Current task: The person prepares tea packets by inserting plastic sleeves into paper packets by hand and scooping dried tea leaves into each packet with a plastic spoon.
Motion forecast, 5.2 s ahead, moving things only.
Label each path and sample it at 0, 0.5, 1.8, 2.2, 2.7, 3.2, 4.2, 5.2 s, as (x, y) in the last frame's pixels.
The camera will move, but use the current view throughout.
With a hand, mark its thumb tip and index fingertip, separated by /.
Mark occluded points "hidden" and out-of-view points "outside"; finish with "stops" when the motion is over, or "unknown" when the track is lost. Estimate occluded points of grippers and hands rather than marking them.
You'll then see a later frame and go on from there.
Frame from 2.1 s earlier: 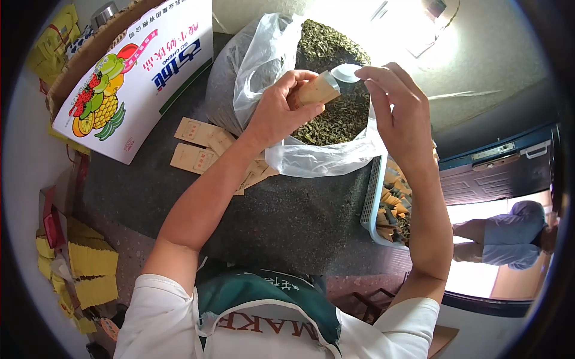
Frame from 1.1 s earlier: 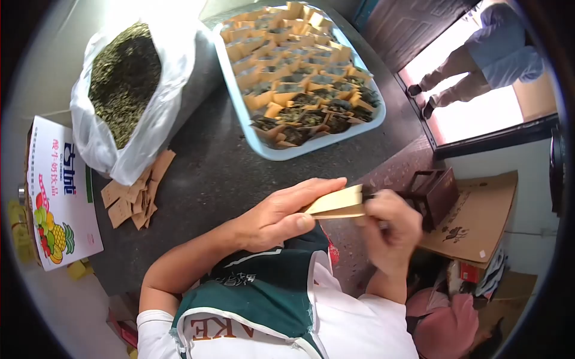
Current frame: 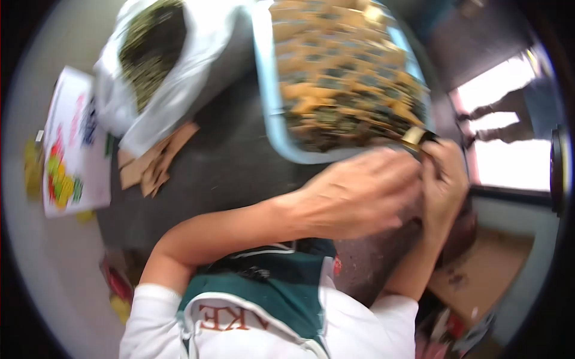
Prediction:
clear plastic spoon: hidden hidden hidden hidden hidden (267, 213) (194, 227) (192, 228)
brown paper tea packet: hidden hidden (201, 206) (201, 206) (208, 197) (198, 214) (193, 227) (184, 232)
brown paper tea packet: hidden hidden (269, 156) (264, 153) (254, 154) stops
pile of brown paper packets: (155, 163) (155, 163) (188, 163) (175, 167) stops
left hand: (386, 224)/(414, 185) (190, 184)/(176, 167) (201, 199)/(191, 173) (209, 215)/(185, 182) (213, 223)/(199, 207) (191, 220)/(185, 218) (200, 233)/(182, 224) (202, 243)/(180, 212)
right hand: (428, 157)/(429, 151) (439, 178)/(447, 161) (269, 180)/(265, 155) (260, 174)/(260, 161) (253, 178)/(256, 168) (282, 181)/(273, 185) (200, 226)/(199, 212) (198, 219)/(195, 216)

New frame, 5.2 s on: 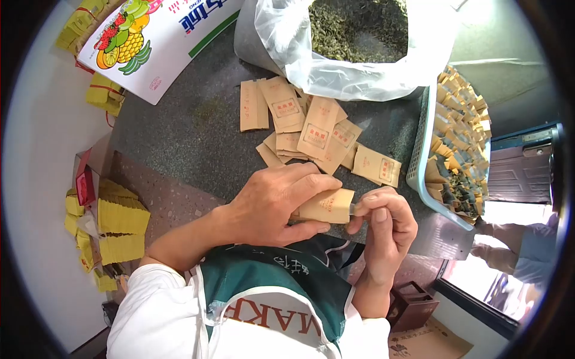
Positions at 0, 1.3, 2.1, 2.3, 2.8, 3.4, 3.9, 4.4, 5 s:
clear plastic spoon: (354, 209) (437, 59) (366, 22) (358, 19) (391, 7) outside outside (391, 1) outside
brown paper tea packet: (323, 206) (357, 39) (319, 6) (313, 5) (340, 6) (340, 6) (325, 1) (348, 5) outside
left hand: (321, 224)/(336, 184) (375, 71)/(370, 29) (337, 27)/outside (330, 25)/outside (353, 24)/(340, 2) (356, 23)/(341, 3) (341, 17)/outside (361, 20)/outside (370, 18)/outside
right hand: (380, 206)/(366, 200) (483, 45)/(456, 34) (360, 13)/(350, 18) (372, 3)/(364, 5) outside outside outside outside outside

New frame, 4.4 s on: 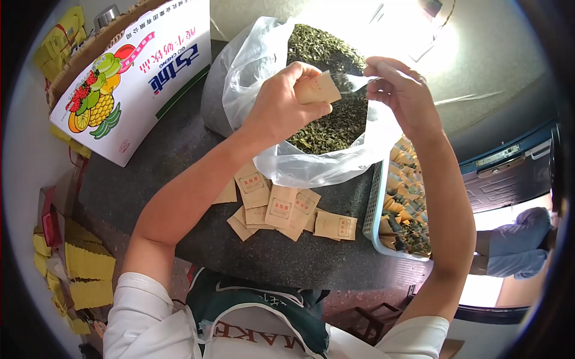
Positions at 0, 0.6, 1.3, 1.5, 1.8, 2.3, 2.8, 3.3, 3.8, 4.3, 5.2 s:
clear plastic spoon: (358, 82) (364, 66) hidden hidden hidden hidden hidden (354, 292) (337, 287) (321, 280) (364, 270)
brown paper tea packet: (317, 90) (321, 85) (366, 260) (364, 284) (402, 285) (411, 254) hidden hidden hidden hidden hidden
brown paper tea packet: (335, 225) (335, 225) (335, 225) (335, 225) (335, 225) (335, 225) (335, 225) (340, 226) (344, 249) (340, 255) (328, 262)
left hand: (328, 106)/(315, 80) (336, 104)/(321, 76) (365, 276)/(387, 247) (374, 292)/(374, 281) (368, 283)/(383, 263) (376, 269)/(399, 246) (343, 279)/(354, 264) (329, 236)/(334, 222) (331, 252)/(338, 246) (324, 258)/(338, 252) (317, 260)/(323, 257)
right hand: (382, 63)/(368, 60) (393, 56)/(377, 50) (385, 268)/(395, 258) (367, 294)/(375, 292) (406, 298)/(414, 295) (412, 267)/(417, 263) (410, 263)/(414, 253) (375, 273)/(368, 261) (347, 259)/(359, 243) (336, 261)/(334, 247) (374, 271)/(372, 261)

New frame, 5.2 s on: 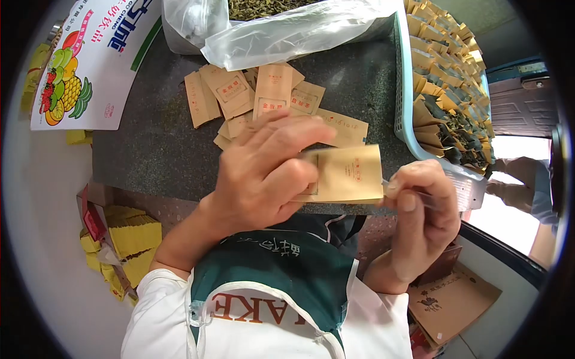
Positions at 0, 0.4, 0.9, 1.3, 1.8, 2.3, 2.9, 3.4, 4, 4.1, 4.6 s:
clear plastic spoon: (388, 186) (378, 180) (384, 139) outside outside outside outside outside outside outside outside
brown paper tea packet: (340, 175) (329, 173) (316, 128) outside outside outside outside outside outside outside outside
left hand: (316, 172)/(316, 166) (327, 204)/(335, 132) (308, 159)/(313, 84) (272, 0)/outside outside outside outside outside outside outside outside
right hand: (405, 190)/(402, 170) (412, 180)/(402, 168) (412, 123)/(384, 122) outside outside outside outside unknown

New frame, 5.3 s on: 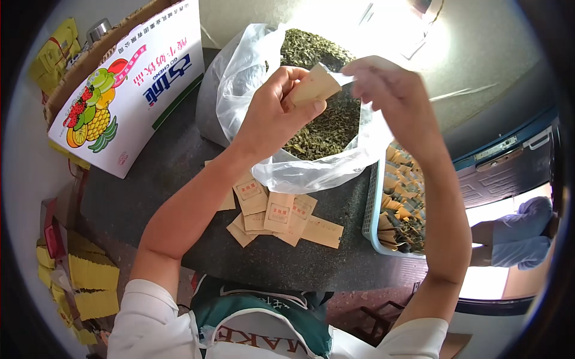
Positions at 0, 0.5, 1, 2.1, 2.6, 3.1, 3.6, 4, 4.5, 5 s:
clear plastic spoon: (344, 79) (368, 89) hidden hidden hidden hidden hidden hidden (328, 274) (344, 272)
brown paper tea packet: (313, 88) (297, 88) (375, 291) (433, 244) hidden hidden hidden hidden hidden hidden
brown paper tea packet: (322, 232) (322, 232) (322, 232) (322, 232) (322, 232) (331, 222) (341, 266) (315, 248) (299, 251) (295, 255)
left hand: (323, 106)/(310, 85) (311, 110)/(318, 88) (372, 304)/(377, 297) (412, 283)/(442, 261) (342, 281)/(352, 273) (326, 237)/(331, 232) (341, 283)/(344, 286) (308, 254)/(317, 238) (293, 254)/(293, 248) (279, 248)/(287, 240)
right hand: (362, 75)/(347, 76) (399, 88)/(387, 76) (382, 302)/(395, 298) (429, 256)/(434, 253) (425, 257)/(432, 250) (373, 278)/(378, 274) (353, 274)/(335, 274) (324, 263)/(314, 259) (363, 255)/(341, 255) (385, 272)/(363, 271)

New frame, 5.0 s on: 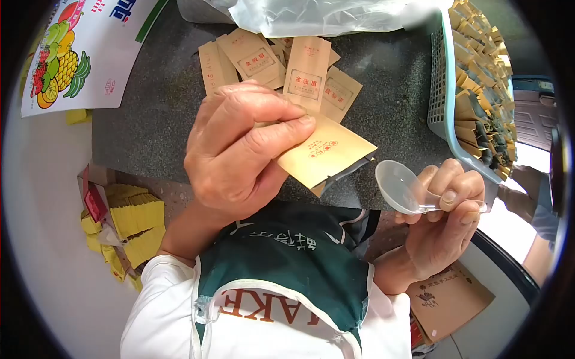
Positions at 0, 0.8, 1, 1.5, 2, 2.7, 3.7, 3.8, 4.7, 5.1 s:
clear plastic spoon: (411, 194) (391, 193) (401, 185) hidden outside hidden outside outside hidden hidden
brown paper tea packet: (325, 153) (345, 175) (346, 165) outside outside outside outside outside outside outside
left hand: (297, 142)/(305, 123) (339, 215)/(353, 136) (343, 208)/(366, 127) outside outside outside outside outside outside outside
right hand: (484, 209)/(444, 197) (430, 199)/(403, 191) (451, 170)/(419, 180) unknown

